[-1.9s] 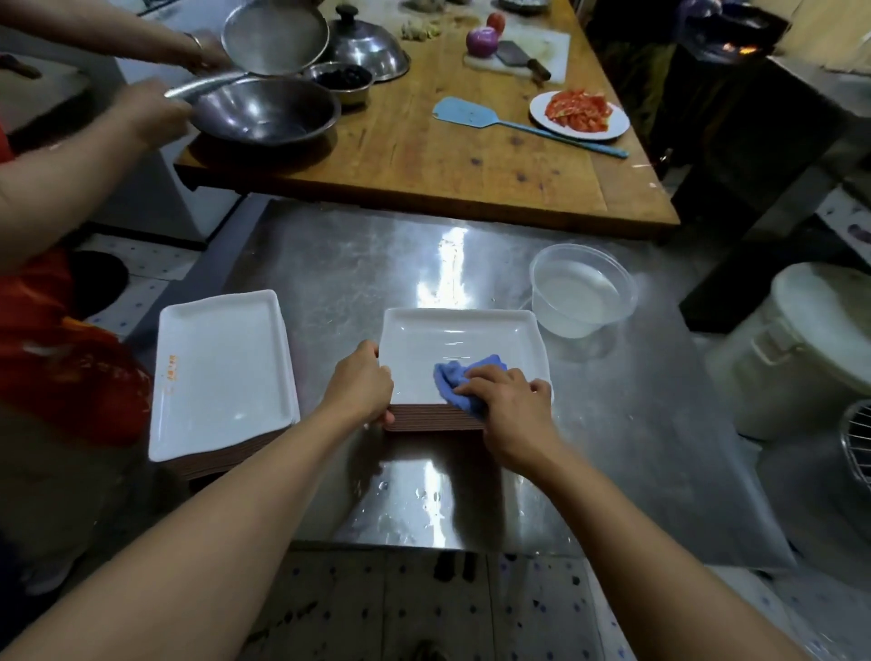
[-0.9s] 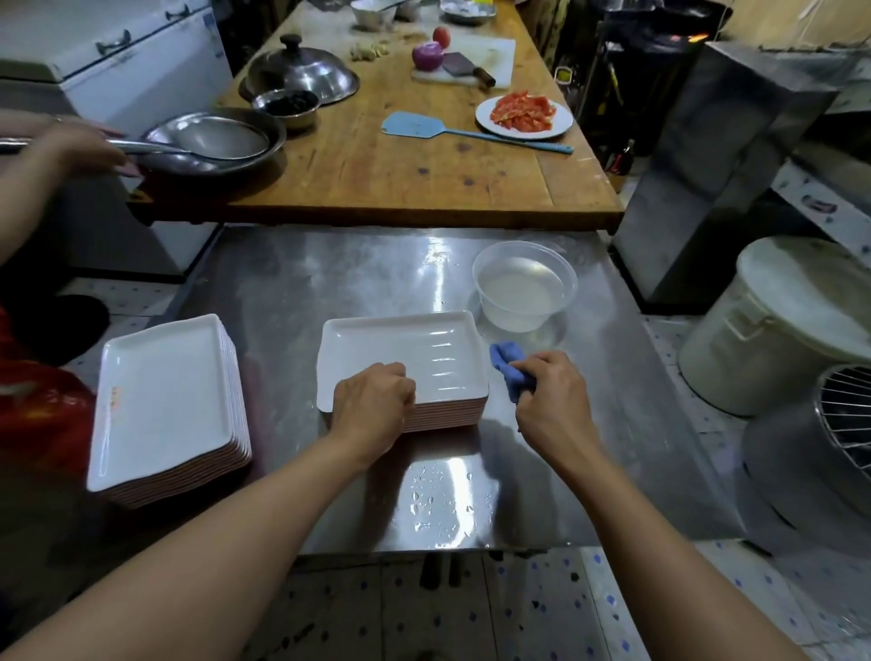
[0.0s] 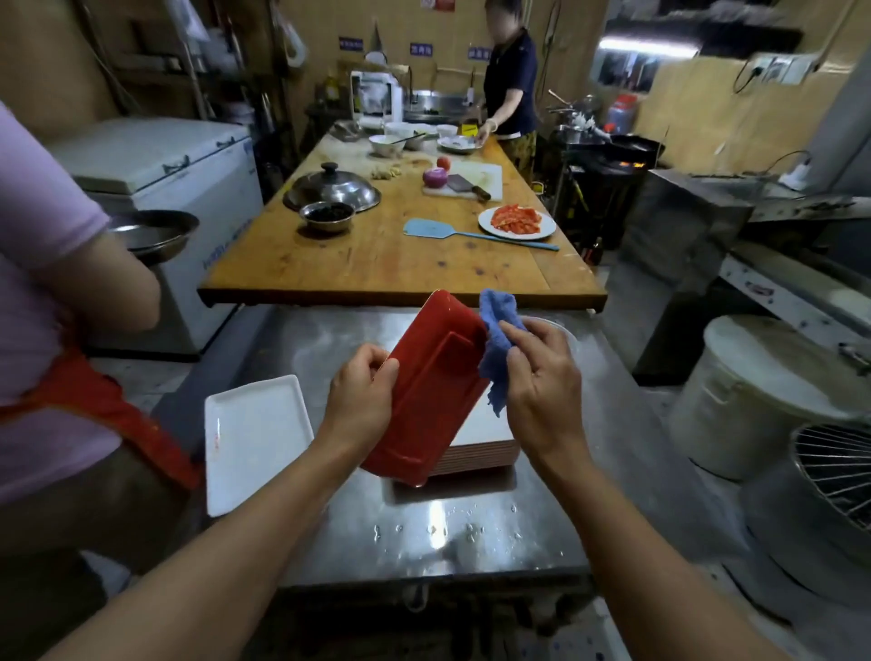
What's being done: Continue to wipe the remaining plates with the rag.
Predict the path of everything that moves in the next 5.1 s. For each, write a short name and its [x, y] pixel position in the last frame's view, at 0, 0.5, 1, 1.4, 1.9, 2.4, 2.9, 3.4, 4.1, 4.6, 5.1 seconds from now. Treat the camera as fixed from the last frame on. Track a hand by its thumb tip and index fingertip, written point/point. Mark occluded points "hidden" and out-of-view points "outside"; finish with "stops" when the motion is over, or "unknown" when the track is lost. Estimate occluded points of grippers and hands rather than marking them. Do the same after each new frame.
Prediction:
blue rag: [498, 334] [414, 310] [541, 325] [563, 380] [603, 372] [532, 319] [567, 345] [522, 372] [429, 373] [387, 370] [357, 381]
red and white rectangular plate: [426, 386] [394, 415] [472, 387] [497, 363] [524, 395] [517, 388] [483, 380] [456, 362] [355, 382] [261, 386] [242, 432]
left hand: [388, 359]/[393, 371] [347, 370]/[353, 385] [415, 358]/[431, 367] [444, 348]/[459, 353] [526, 356]/[507, 318] [494, 366]/[489, 332] [450, 368]/[443, 342] [433, 352]/[424, 349] [325, 364]/[319, 375] [225, 378]/[213, 368] [250, 450]/[271, 433]
right hand: [508, 343]/[496, 320] [418, 334]/[415, 295] [533, 339]/[555, 308] [547, 388]/[580, 352] [587, 408]/[598, 343] [538, 350]/[534, 301] [571, 371]/[562, 328] [510, 418]/[512, 354] [419, 373]/[409, 364] [394, 368]/[383, 372] [367, 378]/[356, 379]

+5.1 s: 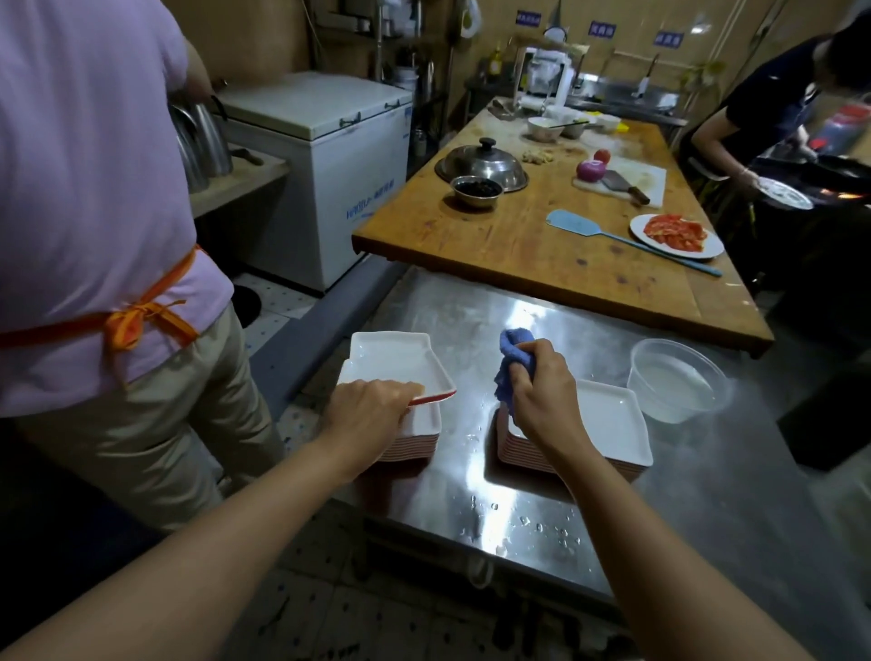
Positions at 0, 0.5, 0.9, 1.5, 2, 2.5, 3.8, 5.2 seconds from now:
blue rag: [513, 358] [521, 373] [555, 396] [535, 377] [555, 391] [616, 421] [610, 421] [676, 435]
red and white rectangular plate: [396, 373] [390, 394] [391, 378] stops
red and white rectangular plate: [592, 418] [592, 418] [592, 418] [592, 418] [592, 418] [592, 418] [592, 418] [629, 413]
left hand: [405, 391]/[421, 382] [387, 444]/[398, 430] [413, 439]/[414, 399] [509, 405]/[492, 382] [500, 417]/[500, 400] [499, 418]/[503, 403] [496, 416]/[508, 405] [590, 449]/[581, 440]
right hand: [523, 358]/[512, 356] [530, 374]/[525, 365] [567, 399]/[559, 392] [538, 390]/[536, 384] [560, 406]/[556, 394] [629, 429]/[620, 424] [617, 435]/[609, 427] [693, 454]/[674, 452]

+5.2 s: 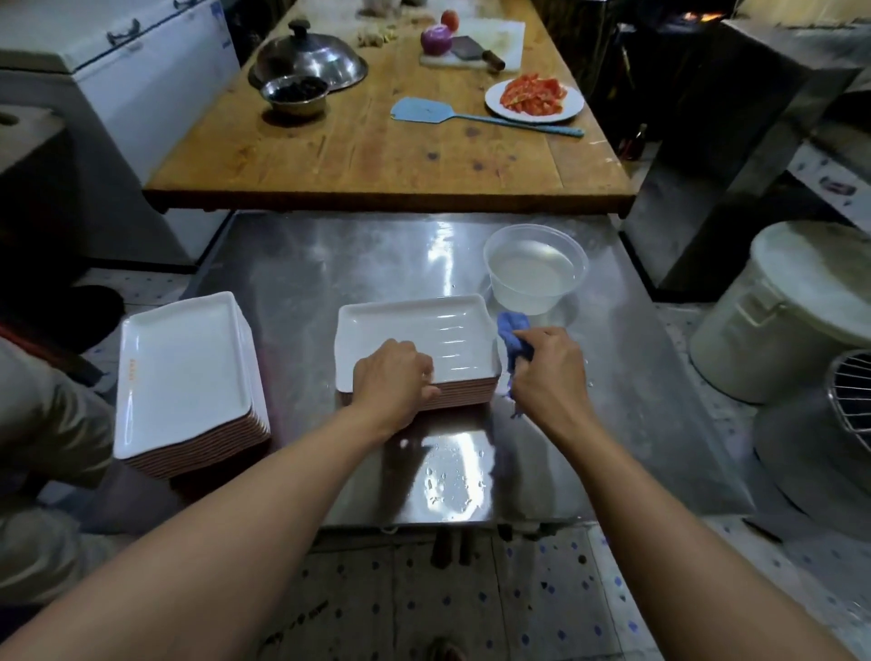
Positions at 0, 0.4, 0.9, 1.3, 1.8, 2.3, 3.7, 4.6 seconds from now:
blue rag: [513, 337] [536, 344] [539, 352] [499, 291] [305, 190] [404, 204] [510, 195] [555, 260]
red and white rectangular plate: [416, 341] [420, 343] [413, 336] [387, 301] [228, 356] [284, 338] [416, 269] [415, 257]
left hand: [433, 378]/[426, 369] [414, 370]/[423, 376] [417, 349]/[417, 349] [365, 275]/[364, 282] [234, 271]/[241, 281] [239, 269]/[255, 269] [387, 227]/[390, 154] [363, 229]/[354, 199]
right hand: [531, 353]/[515, 355] [555, 360]/[535, 363] [552, 368]/[529, 369] [509, 308]/[493, 266] [306, 232]/[310, 169] [420, 214]/[409, 201] [481, 233]/[494, 147] [532, 315]/[547, 236]

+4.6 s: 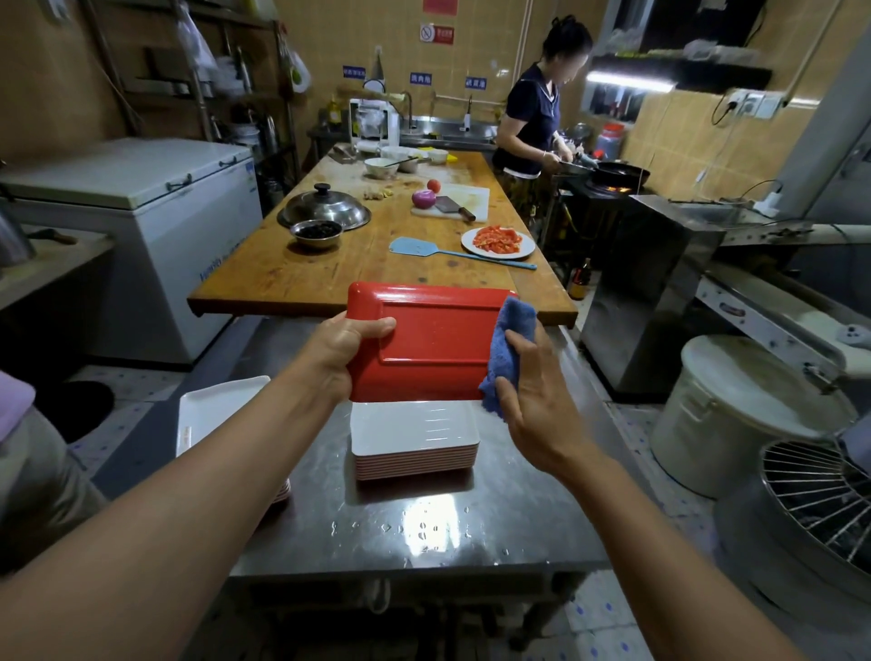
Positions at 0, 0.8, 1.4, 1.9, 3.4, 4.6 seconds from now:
blue rag: [508, 346] [422, 349] [393, 367] [326, 391] [383, 403] [446, 402]
red and white rectangular plate: [430, 342] [385, 346] [287, 371] [230, 422] [225, 434] [225, 434]
left hand: [400, 327]/[396, 311] [350, 328]/[338, 322] [240, 356]/[230, 342] [220, 438]/[228, 423] [344, 420]/[331, 402] [349, 438]/[351, 418]
right hand: [496, 378]/[502, 333] [413, 383]/[417, 341] [400, 371]/[396, 369] [337, 391]/[325, 381] [388, 403]/[389, 384] [451, 407]/[451, 400]

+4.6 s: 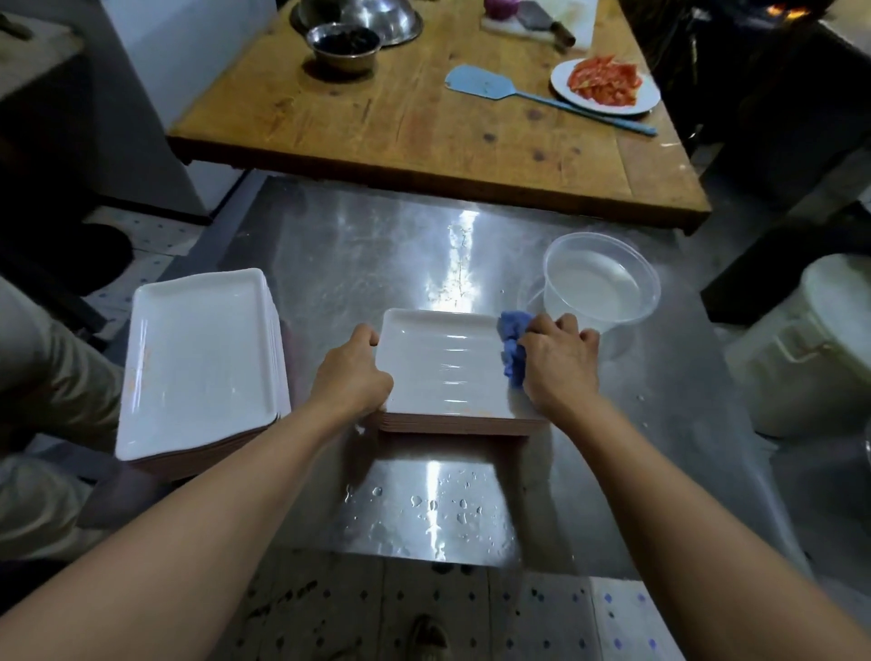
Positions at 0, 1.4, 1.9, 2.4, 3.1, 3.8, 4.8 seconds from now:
blue rag: [513, 342] [402, 391] [514, 387] [479, 349] [550, 403] [614, 395] [510, 269]
red and white rectangular plate: [456, 363] [456, 363] [456, 363] [456, 363] [456, 363] [482, 363] [385, 362]
left hand: [372, 378]/[377, 348] [372, 375]/[385, 348] [373, 373]/[376, 343] [372, 373]/[377, 341] [378, 378]/[367, 349] [472, 399]/[469, 405] [336, 283]/[344, 295]
right hand: [521, 353]/[521, 339] [415, 408]/[397, 394] [538, 411]/[523, 392] [492, 375]/[478, 347] [586, 406]/[567, 402] [627, 431]/[602, 404] [529, 310]/[538, 221]

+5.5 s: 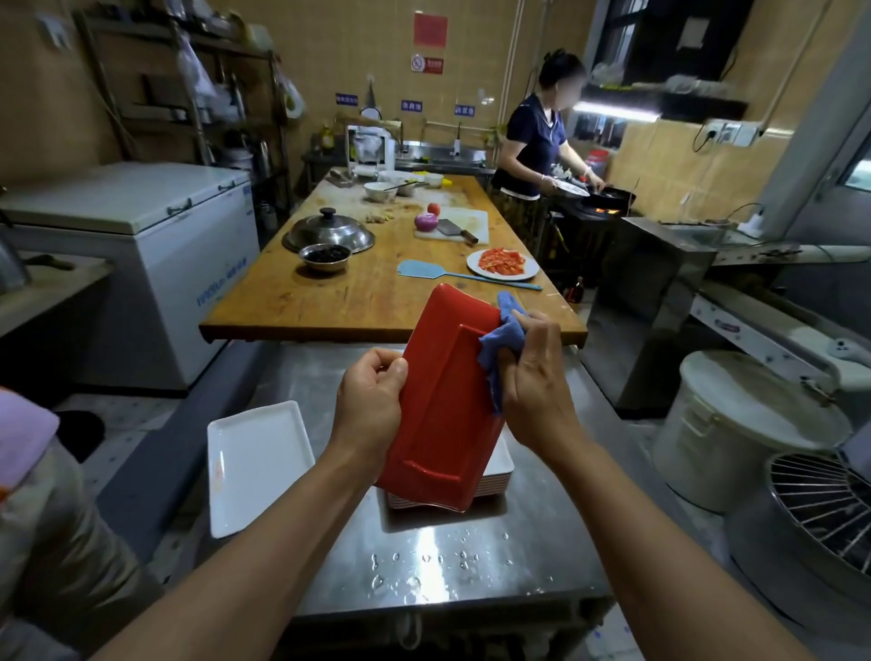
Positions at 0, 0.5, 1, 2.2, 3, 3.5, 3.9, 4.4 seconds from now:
blue rag: [501, 341] [534, 393] [591, 379] [563, 385] [457, 398] [521, 381] [438, 339] [476, 398]
red and white rectangular plate: [445, 398] [496, 351] [515, 378] [475, 374] [465, 382] [427, 393] [417, 412] [395, 428]
left hand: [397, 357]/[412, 367] [435, 329]/[455, 332] [504, 329]/[480, 288] [455, 363]/[445, 345] [420, 354]/[430, 380] [391, 369]/[394, 384] [399, 385]/[395, 374] [347, 404]/[344, 392]
right hand: [505, 345]/[504, 321] [525, 399]/[548, 361] [566, 395]/[585, 343] [558, 418]/[558, 352] [467, 447]/[451, 379] [531, 395]/[515, 374] [454, 371]/[433, 329] [487, 399]/[466, 383]

